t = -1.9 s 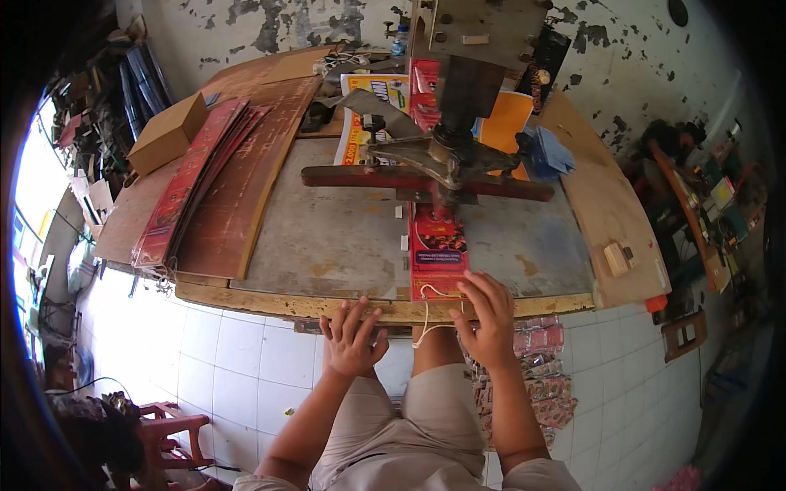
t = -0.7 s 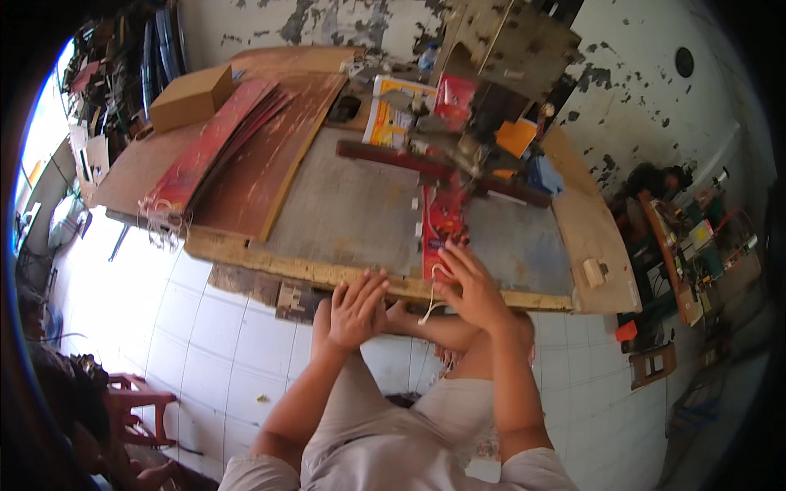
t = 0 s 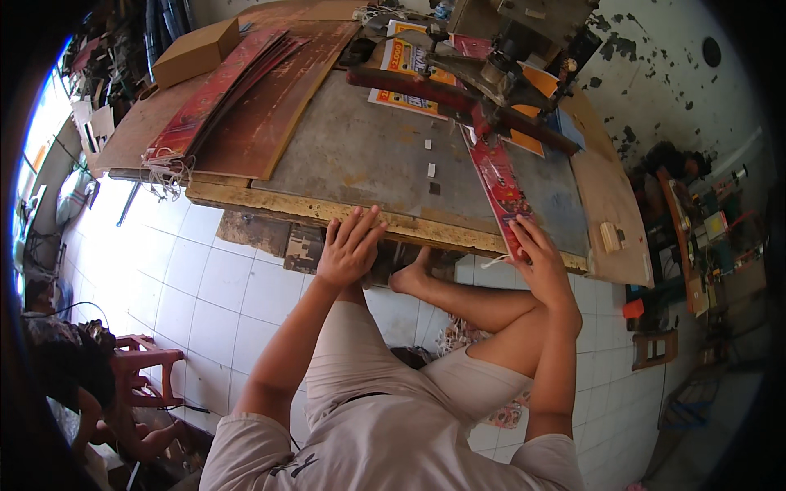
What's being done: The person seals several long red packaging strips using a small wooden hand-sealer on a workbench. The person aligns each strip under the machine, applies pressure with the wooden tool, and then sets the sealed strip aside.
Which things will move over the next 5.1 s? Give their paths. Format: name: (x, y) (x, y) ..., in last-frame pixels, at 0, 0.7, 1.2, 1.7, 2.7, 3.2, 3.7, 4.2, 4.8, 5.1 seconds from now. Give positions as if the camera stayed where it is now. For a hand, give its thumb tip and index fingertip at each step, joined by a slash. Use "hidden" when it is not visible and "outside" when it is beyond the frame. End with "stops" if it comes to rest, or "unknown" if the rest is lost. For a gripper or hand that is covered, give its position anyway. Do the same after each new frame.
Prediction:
long red packaging strip: (496, 178) (616, 357) (589, 327) (508, 296) (543, 287) stops
long red packaging strip: (211, 88) (211, 88) (211, 88) (211, 88) (223, 91) (320, 208) (500, 295) (470, 262) (451, 266) (450, 267)
left hand: (369, 239)/(382, 221) (381, 241)/(382, 225) (369, 242)/(366, 226) (332, 237)/(336, 216) (216, 169)/(209, 165) (408, 378)/(408, 360) (380, 265)/(386, 260) (428, 220)/(426, 209) (431, 233)/(435, 201) (427, 232)/(436, 199)

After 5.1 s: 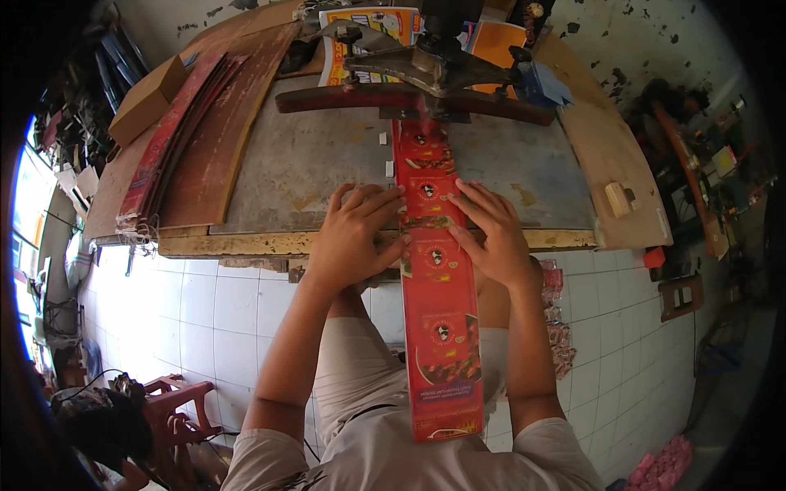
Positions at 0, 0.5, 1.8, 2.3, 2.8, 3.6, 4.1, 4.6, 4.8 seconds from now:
small wooden block tool: (619, 199) (619, 199) (619, 199) (619, 199) (619, 199) (567, 186) (508, 202) stops
left hand: (400, 238)/(403, 199) (399, 240)/(397, 201) (401, 243)/(401, 200) (404, 242)/(404, 201) (404, 241)/(401, 205) (378, 256)/(383, 232) stops
right hand: (451, 230)/(452, 197) (450, 235)/(452, 199) (451, 235)/(453, 198) (451, 235)/(454, 198) (551, 202)/(560, 184) (563, 216)/(571, 197) (560, 186)/(563, 172) (557, 184)/(553, 172) (554, 188)/(554, 176)

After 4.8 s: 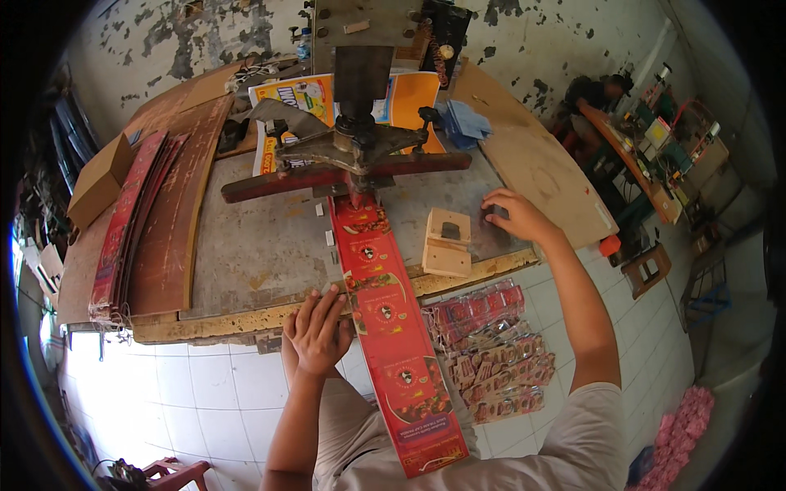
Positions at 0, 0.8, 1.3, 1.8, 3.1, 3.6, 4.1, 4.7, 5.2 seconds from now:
small wooden block tool: (447, 242) (447, 242) (447, 242) (447, 242) (444, 246) (445, 247) (444, 245) (443, 244) (375, 255)
small clear plastic piece: (486, 215) (494, 213) (471, 168) (455, 191) hidden hidden hidden hidden hidden
left hand: (340, 318)/(338, 296) (340, 319)/(339, 297) (340, 319)/(340, 297) (339, 319)/(340, 298) (340, 318)/(338, 298) (339, 318)/(339, 298) (340, 318)/(337, 297) (349, 312)/(354, 277) (354, 312)/(355, 276)
right hand: (488, 218)/(486, 207) (504, 197)/(501, 193) (496, 156)/(489, 153) (459, 183)/(455, 179) (441, 256)/(439, 217) (440, 258)/(437, 224) (445, 275)/(445, 245) (444, 285)/(443, 260) (396, 297)/(382, 273)

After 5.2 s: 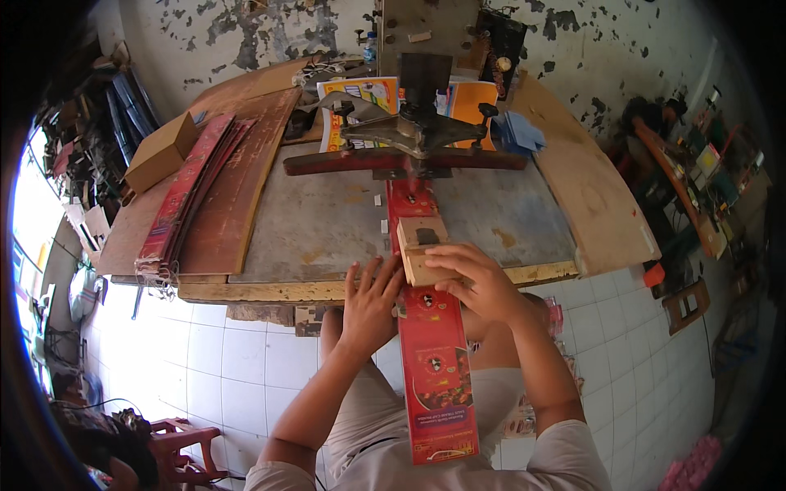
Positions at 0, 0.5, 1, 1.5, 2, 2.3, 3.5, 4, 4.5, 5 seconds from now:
small wooden block tool: (425, 249) (415, 208) (414, 211) (412, 213) (412, 213) (412, 213) (450, 264) (591, 230) stops
left hand: (397, 300)/(403, 266) (393, 300)/(406, 265) (396, 302)/(405, 267) (396, 307)/(405, 270) (371, 226)/(386, 200) (372, 225)/(387, 200) (354, 290)/(350, 262) (354, 302)/(349, 278) stops
right hand: (439, 289)/(429, 263) (419, 235)/(412, 214) (420, 236)/(413, 214) (418, 236)/(420, 213) (420, 235)/(421, 213) (421, 235)/(421, 213) (466, 300)/(467, 275) (589, 242)/(597, 232) (533, 281)/(530, 258) (532, 285)/(531, 262)

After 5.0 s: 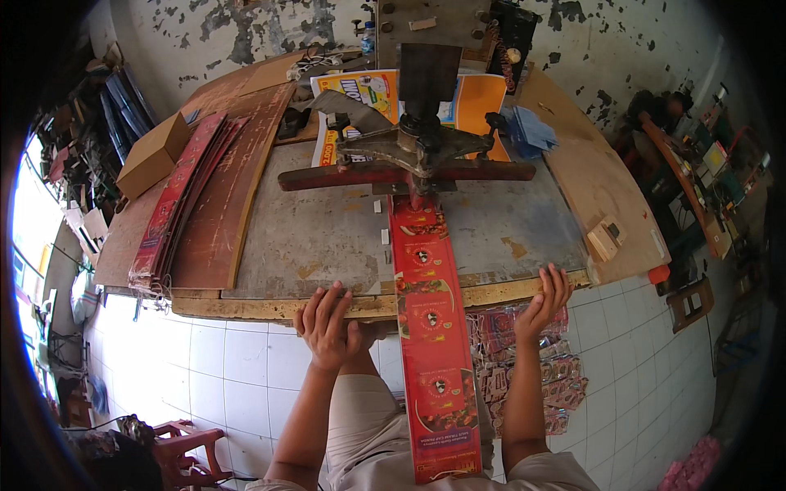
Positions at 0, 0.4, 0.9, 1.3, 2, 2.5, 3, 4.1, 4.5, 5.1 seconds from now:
long red packaging strip: (431, 328) (431, 328) (431, 328) (435, 327) (427, 288) (424, 277) stops
left hand: (352, 319)/(346, 294) (353, 319)/(347, 294) (355, 320)/(346, 295) (374, 323)/(366, 295) (408, 307)/(400, 272) (398, 303)/(395, 265) (394, 295)/(395, 264) stops

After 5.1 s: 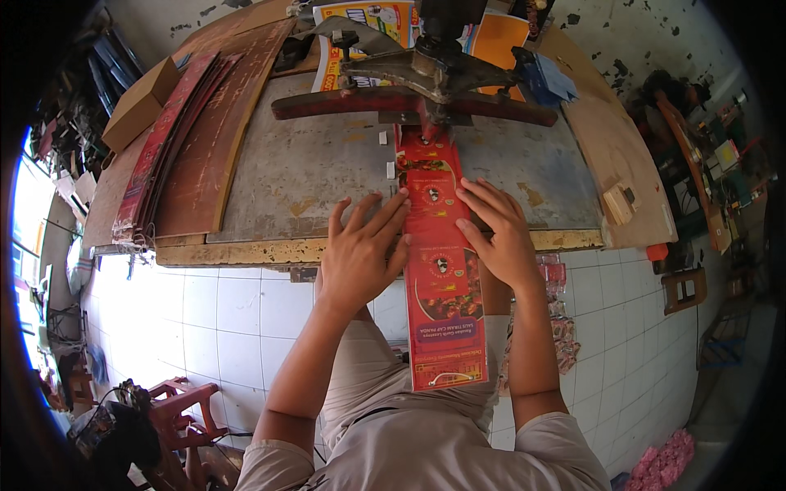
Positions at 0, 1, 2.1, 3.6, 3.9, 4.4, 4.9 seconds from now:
small wooden block tool: (619, 203) (619, 203) (520, 206) (513, 211) stops
left hand: (402, 237)/(405, 203) (402, 237)/(402, 203) (384, 263)/(391, 237) stops
right hand: (458, 223)/(460, 193) (457, 223)/(461, 192) (519, 252)/(519, 225) (601, 154)/(601, 148) (522, 187)/(513, 176) (529, 193)/(518, 162) (519, 208)/(512, 169)

